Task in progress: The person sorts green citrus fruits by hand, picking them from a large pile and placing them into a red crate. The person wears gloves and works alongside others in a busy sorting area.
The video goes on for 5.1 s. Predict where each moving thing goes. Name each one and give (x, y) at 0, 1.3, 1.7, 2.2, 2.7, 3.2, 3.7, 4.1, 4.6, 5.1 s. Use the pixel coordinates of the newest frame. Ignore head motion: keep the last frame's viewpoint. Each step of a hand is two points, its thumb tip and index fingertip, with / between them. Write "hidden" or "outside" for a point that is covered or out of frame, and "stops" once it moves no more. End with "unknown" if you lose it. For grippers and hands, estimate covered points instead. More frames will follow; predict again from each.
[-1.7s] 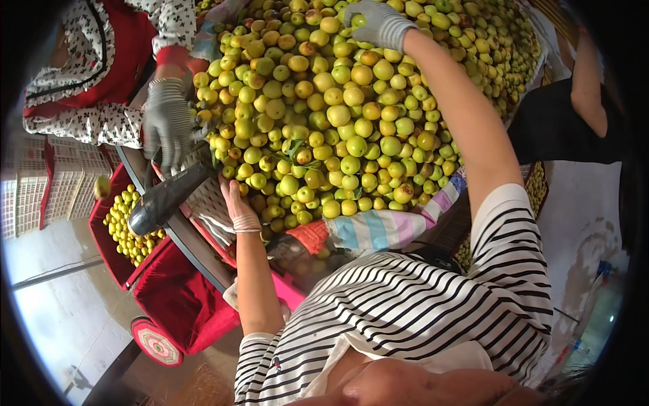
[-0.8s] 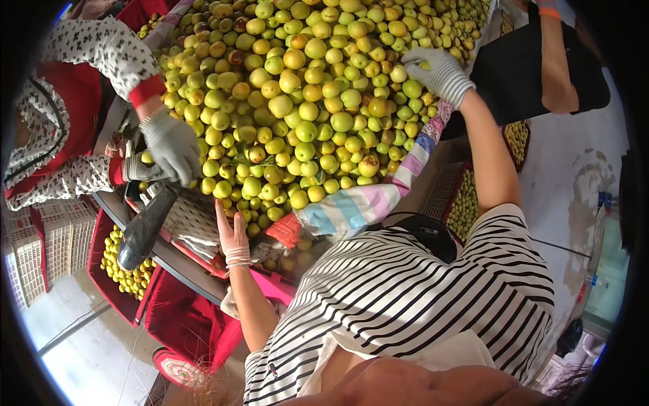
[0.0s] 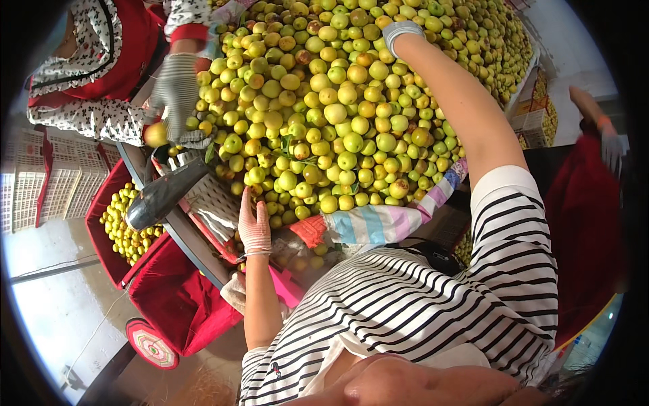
left hand: (261, 203)/(248, 188) (275, 199)/(257, 186) (267, 199)/(250, 187) (261, 196)/(245, 186) (256, 197)/(244, 189) (277, 199)/(257, 180) (282, 189)/(270, 165) (265, 180)/(256, 166) (225, 187)/(220, 184) (236, 183)/(237, 179)
right hand: (402, 46)/(401, 42) (256, 225)/(240, 213) (127, 191)/(107, 168) (306, 209)/(292, 203) (270, 139)/(260, 133) (283, 135)/(262, 131) (307, 107)/(294, 129) (299, 158)/(288, 145) (262, 185)/(249, 168) (225, 107)/(224, 98)

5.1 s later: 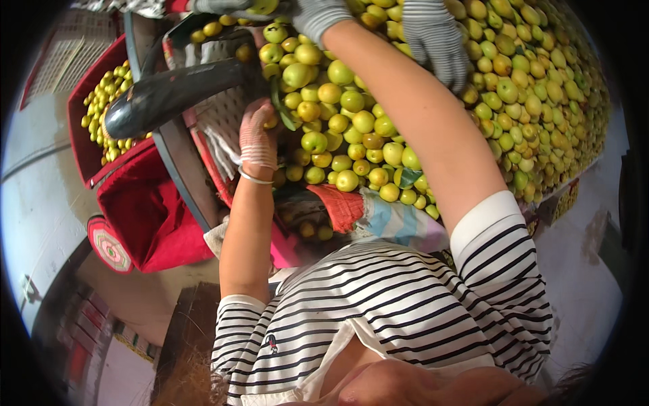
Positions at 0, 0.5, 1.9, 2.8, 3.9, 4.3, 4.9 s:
green fruit: hidden (311, 60) (276, 91) hidden hidden hidden hidden
red-blushed yellow fruit: hidden hidden hidden hidden (333, 128) (316, 133) (276, 157)
yellow-green fruit: hidden hidden hidden hidden (383, 108) (375, 117) (271, 127)
left hand: (265, 106)/(267, 99) (243, 101)/(248, 87) (252, 106)/(260, 87) (164, 172)/(157, 141) (343, 140)/(331, 108) (330, 144)/(311, 112) (256, 126)/(278, 116)
right hand: (289, 5)/outside (307, 70)/(306, 52) (292, 144)/(273, 120) (293, 124)/(288, 83) (375, 117)/(380, 89) (358, 128)/(371, 101) (325, 178)/(313, 137)

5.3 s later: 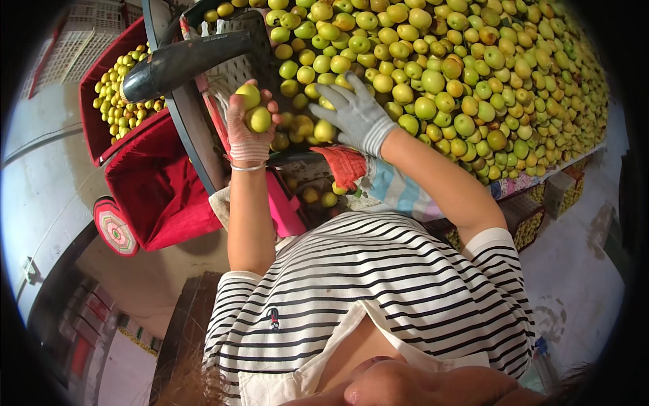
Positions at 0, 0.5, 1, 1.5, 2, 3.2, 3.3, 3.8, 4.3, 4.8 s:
red-blushed yellow fruit: (258, 119) (281, 120) (173, 193) hidden hidden hidden hidden hidden hidden hidden
yellow-green fruit: (247, 96) (280, 98) (158, 188) hidden hidden hidden hidden hidden hidden hidden
left hand: (235, 95)/(255, 86) (277, 88)/(283, 89) (152, 186)/(159, 178) (228, 155)/(229, 153) (303, 141)/(299, 113) (270, 89)/(262, 79) (275, 89)/(265, 77) (275, 89)/(261, 81) (340, 121)/(339, 96) (281, 86)/(308, 83)
right hand: (337, 130)/(318, 106) (302, 89)/(299, 85) (175, 126)/(174, 82) (283, 37)/(269, 26) (318, 98)/(316, 93) (362, 43)/(360, 22) (367, 36)/(366, 13) (293, 43)/(291, 16) (350, 103)/(345, 95) (300, 115)/(290, 85)

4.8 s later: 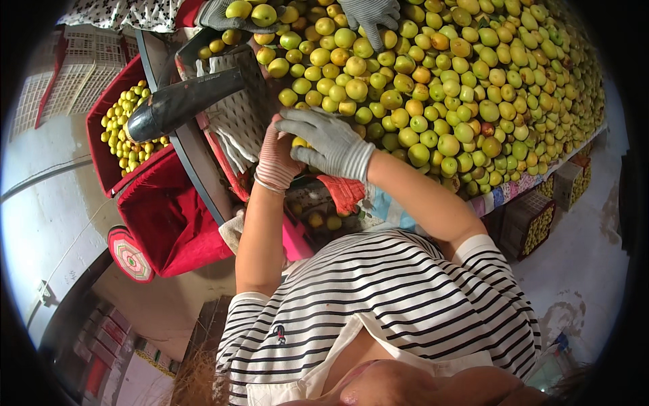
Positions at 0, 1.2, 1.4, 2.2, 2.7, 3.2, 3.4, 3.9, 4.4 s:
bunch of small yellow fruits: (299, 145) (283, 127) (288, 127) (274, 135) (267, 137) stops
large yellow-green fruit: hidden (320, 77) (301, 111) (281, 126) (272, 125) stops
left hand: (277, 118)/(303, 112) (265, 110)/(290, 99) (263, 110)/(293, 101) (252, 118)/(266, 122) (241, 125)/(251, 127) (239, 123)/(247, 123) (240, 122)/(247, 121) (242, 120)/(250, 117) (244, 119)/(253, 118)
right hand: (296, 146)/(284, 118) (325, 59)/(310, 74) (298, 95)/(303, 104) (312, 128)/(301, 105) (314, 145)/(301, 112) (343, 77)/(344, 43) (319, 86)/(326, 51) (346, 124)/(340, 112) (314, 103)/(311, 81)

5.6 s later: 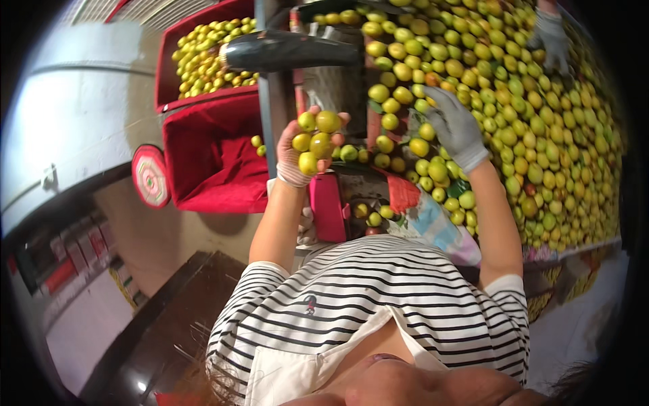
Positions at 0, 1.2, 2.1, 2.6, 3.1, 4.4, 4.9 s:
left hand: (289, 123)/(312, 108) (363, 136)/(351, 107) (363, 134)/(350, 105) (366, 138)/(357, 107) (388, 111)/(396, 92) (379, 141)/(377, 114) (356, 130)/(351, 103)
right hand: (428, 114)/(426, 93) (441, 51)/(451, 29) (387, 120)/(386, 95) (442, 87)/(447, 62) (407, 153)/(409, 126) (430, 62)/(441, 40) (366, 130)/(362, 105)

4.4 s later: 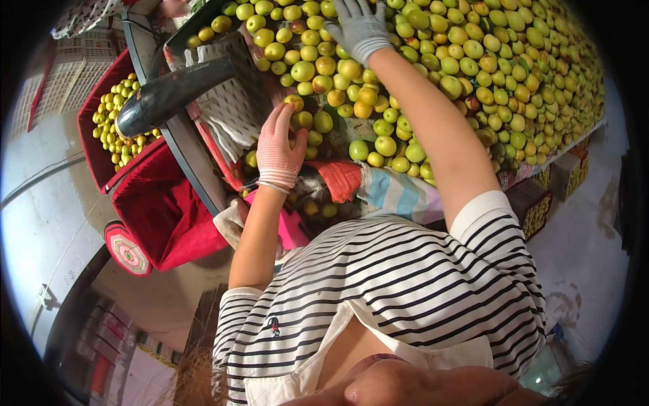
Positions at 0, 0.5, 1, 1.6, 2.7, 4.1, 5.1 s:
few green and yellow fruits: hidden hidden hidden hidden (296, 131) (278, 137) (277, 127)
left hand: (301, 131)/(288, 105) (274, 130)/(258, 105) (296, 132)/(281, 106) (301, 129)/(294, 107) (291, 107)/(297, 103) (277, 120)/(285, 112) (270, 107)/(279, 105)
right hand: (330, 27)/outside (284, 125)/(271, 102) (374, 157)/(362, 142) (427, 89)/(434, 71) (425, 95)/(434, 85) (357, 119)/(355, 103) (368, 100)/(344, 104)

